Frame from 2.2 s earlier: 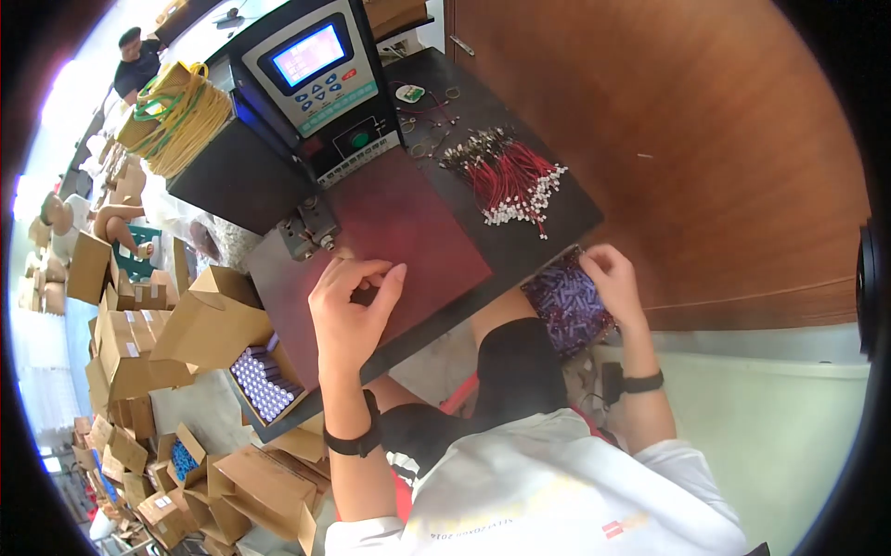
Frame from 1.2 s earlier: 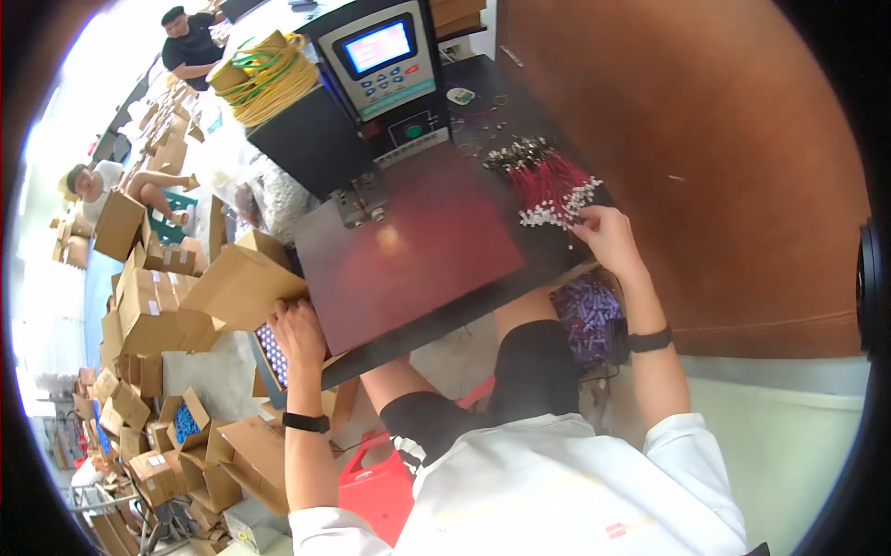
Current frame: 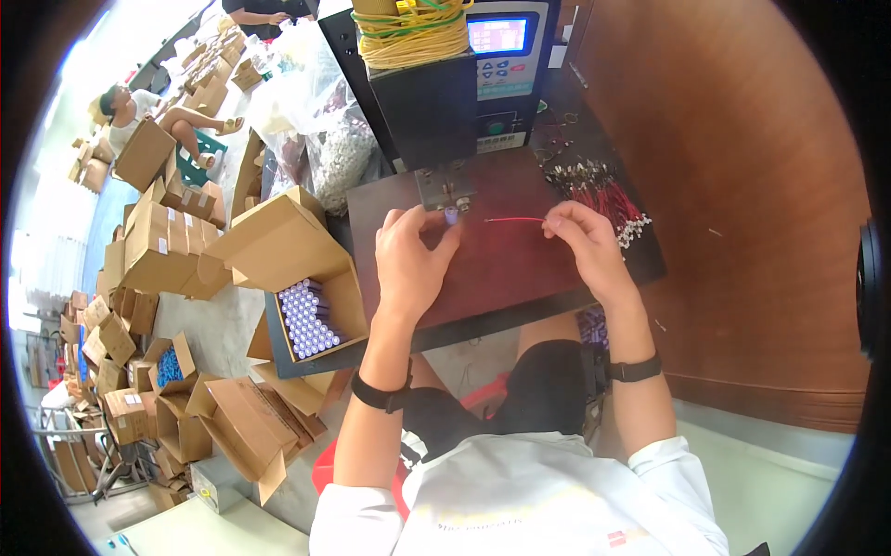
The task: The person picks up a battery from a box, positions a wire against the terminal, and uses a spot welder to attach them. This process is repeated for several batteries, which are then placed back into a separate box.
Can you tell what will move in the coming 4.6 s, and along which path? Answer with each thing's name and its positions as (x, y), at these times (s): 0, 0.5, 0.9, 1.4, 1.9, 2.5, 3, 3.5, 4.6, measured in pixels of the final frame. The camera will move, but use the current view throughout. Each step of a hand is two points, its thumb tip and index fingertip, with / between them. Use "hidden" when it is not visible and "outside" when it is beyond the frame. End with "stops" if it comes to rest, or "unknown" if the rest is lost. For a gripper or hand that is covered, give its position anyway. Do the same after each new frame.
purple cylindrical battery: (451, 217) (451, 215) (452, 216) (440, 226) (451, 216) (450, 214) (455, 224) (648, 325) hidden
red and black connector wire: (530, 220) (529, 215) (530, 215) (513, 223) (503, 215) (500, 218) (507, 227) (665, 319) hidden
left hand: (455, 231)/(438, 224) (455, 229)/(437, 227) (455, 227)/(436, 219) (451, 228)/(436, 226) (460, 224)/(443, 223) (459, 221)/(440, 223) (463, 230)/(449, 219) (480, 254)/(469, 241) (316, 303)/(310, 289)
right hand: (551, 220)/(546, 228) (550, 215)/(544, 225) (550, 214)/(544, 222) (534, 226)/(528, 232) (519, 221)/(522, 226) (515, 223)/(521, 227) (524, 232)/(528, 236) (662, 321)/(664, 323) (639, 265)/(634, 263)

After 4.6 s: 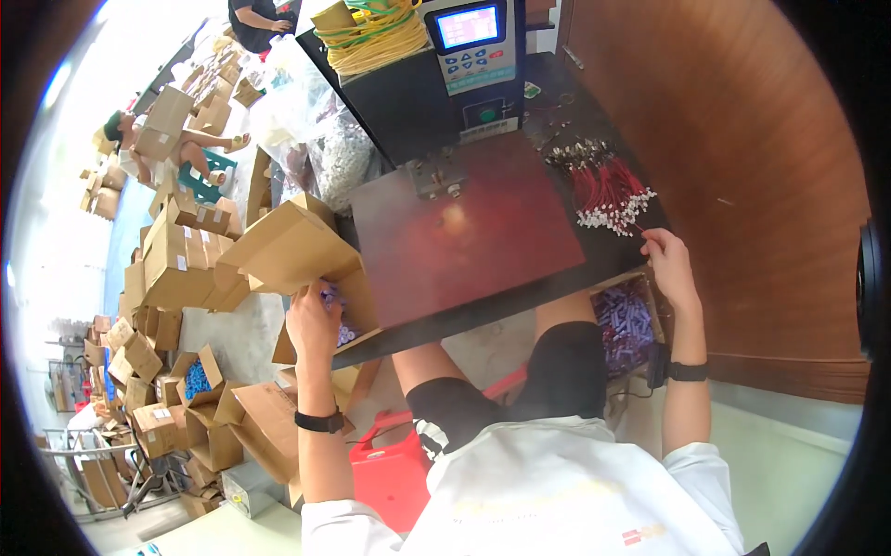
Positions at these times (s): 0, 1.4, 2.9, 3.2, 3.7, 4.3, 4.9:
purple cylindrical battery: hidden (414, 251) (449, 203) stops
red and black connector wire: (640, 231) (528, 214) (520, 193) (521, 193) (523, 192) (488, 205) (487, 201)
left hand: (332, 303)/(324, 290) (408, 251)/(401, 229) (464, 210)/(446, 202) (465, 207)/(445, 204) (451, 211)/(434, 214) (457, 212)/(447, 210) (457, 212)/(448, 211)
right hand: (648, 240)/(643, 239) (542, 217)/(544, 217) (532, 190)/(535, 194) (533, 191)/(535, 195) (536, 199)/(535, 202) (500, 207)/(503, 210) (499, 202)/(503, 207)

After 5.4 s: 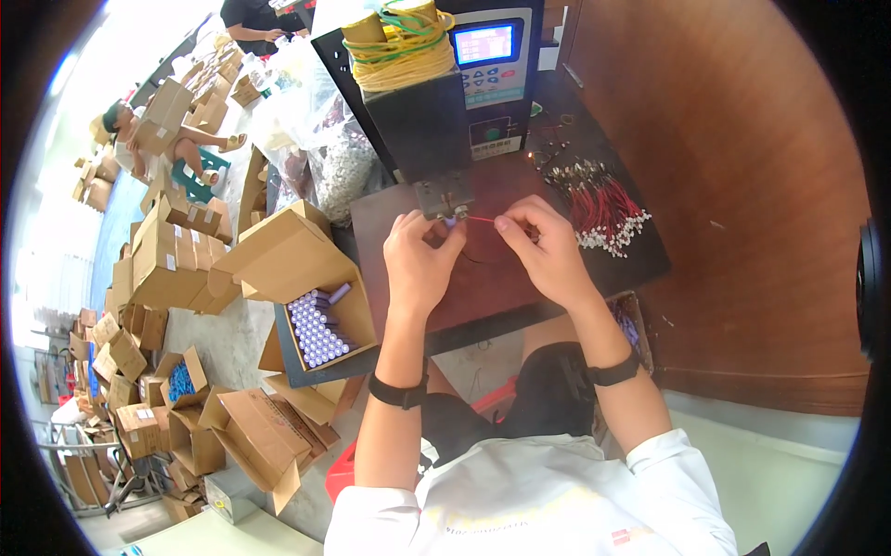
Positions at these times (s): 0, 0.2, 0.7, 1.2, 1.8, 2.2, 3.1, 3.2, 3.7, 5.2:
purple cylindrical battery: (450, 222) (456, 230) (641, 308) hidden hidden hidden hidden hidden hidden hidden
red and black connector wire: (489, 220) (495, 229) (653, 306) hidden hidden hidden hidden hidden hidden hidden
purple cylindrical battery: (338, 293) (338, 293) (338, 293) (338, 293) (338, 293) (338, 293) (338, 293) (338, 293) (338, 293) (436, 246)
left hand: (461, 228)/(444, 226) (466, 236)/(450, 224) (486, 256)/(475, 243) (467, 237)/(458, 233) (472, 234)/(462, 232) (466, 234)/(458, 231) (448, 219)/(441, 228) (446, 218)/(439, 226) (467, 240)/(458, 239) (437, 257)/(425, 245)
right hand: (501, 222)/(505, 225) (509, 232)/(512, 236) (658, 315)/(658, 317) unknown

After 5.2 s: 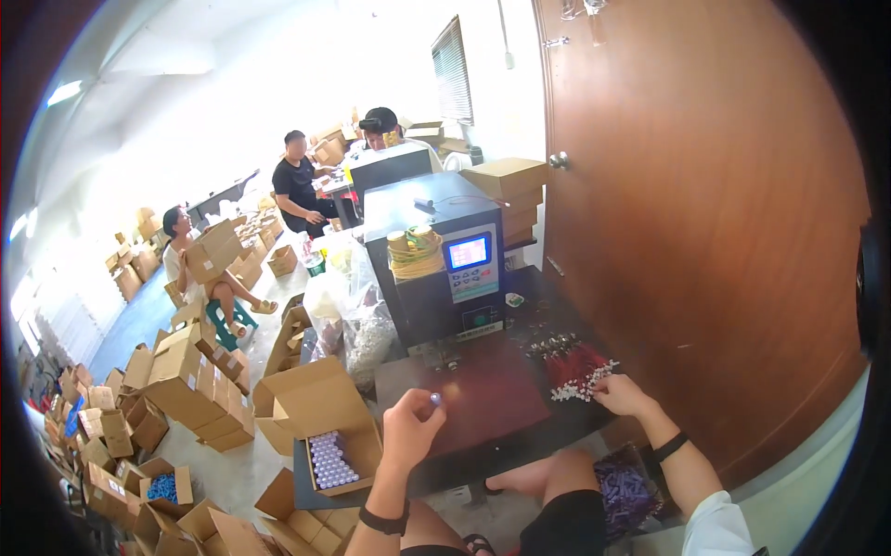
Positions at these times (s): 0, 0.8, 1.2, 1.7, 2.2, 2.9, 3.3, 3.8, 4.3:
purple cylindrical battery: (437, 400) (446, 394) (450, 380) (451, 377) (451, 377) (450, 376) (449, 376) (448, 376) (433, 381)
red and black connector wire: (592, 386) (556, 359) (503, 363) (504, 363) (503, 357) (497, 352) (498, 352) (496, 355) (473, 372)
left hand: (438, 407)/(429, 398) (451, 402)/(437, 391) (454, 392)/(440, 383) (453, 388)/(444, 377) (453, 388)/(443, 381) (453, 387)/(442, 381) (453, 387)/(442, 382) (452, 385)/(438, 381) (438, 385)/(431, 380)
right hand: (597, 393)/(595, 390) (565, 360)/(563, 362) (511, 363)/(511, 366) (512, 358)/(510, 362) (513, 350)/(510, 357) (506, 343)/(507, 352) (507, 344)/(507, 352) (506, 351)/(506, 359) (484, 369)/(485, 374)

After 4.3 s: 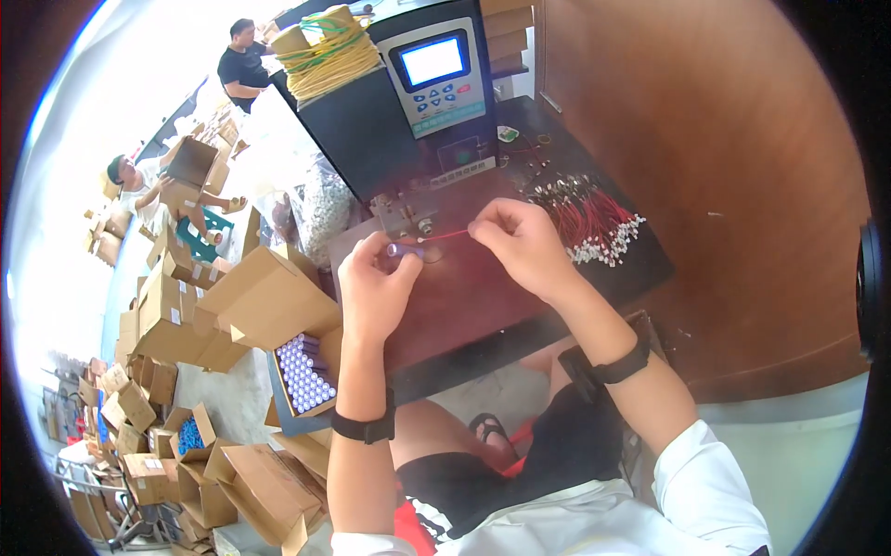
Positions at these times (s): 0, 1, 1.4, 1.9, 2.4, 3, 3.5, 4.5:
purple cylindrical battery: (405, 250) (419, 241) (482, 248) hidden hidden hidden hidden hidden
red and black connector wire: (459, 232) (457, 228) (505, 227) hidden hidden hidden hidden hidden
red and black connector wire: hidden hidden hidden hidden (628, 261) (634, 266) (668, 222) (499, 206)
left hand: (413, 256)/(403, 250) (434, 254)/(417, 260) (427, 266)/(429, 241) (422, 262)/(425, 245) (376, 284)/(382, 274) (311, 355)/(308, 357) (327, 290)/(323, 289) (430, 261)/(413, 258)
right hand: (474, 227)/(476, 234) (470, 225)/(474, 232) (524, 224)/(524, 230) (674, 286)/(677, 288) (639, 267)/(643, 266) (647, 271)/(645, 267) (682, 222)/(682, 223) (509, 216)/(509, 219)

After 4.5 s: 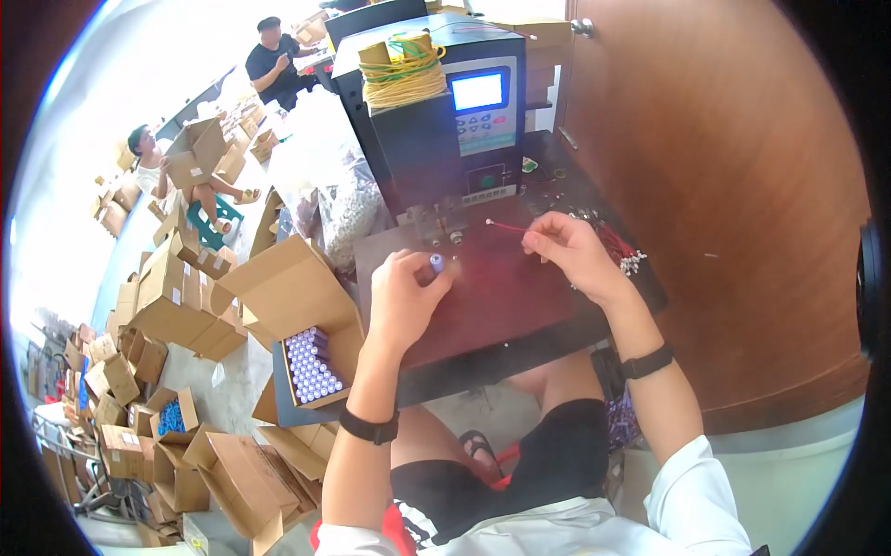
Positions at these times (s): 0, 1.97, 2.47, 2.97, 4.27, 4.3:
purple cylindrical battery: (437, 264) (446, 253) (449, 250) (447, 251) hidden hidden
red and black connector wire: (518, 229) (485, 252) (478, 264) (473, 267) hidden hidden
right hand: (526, 239)/(525, 243) (496, 262)/(501, 266) (488, 276)/(500, 272) (486, 275)/(495, 272) (632, 311)/(639, 311) (626, 305)/(633, 304)

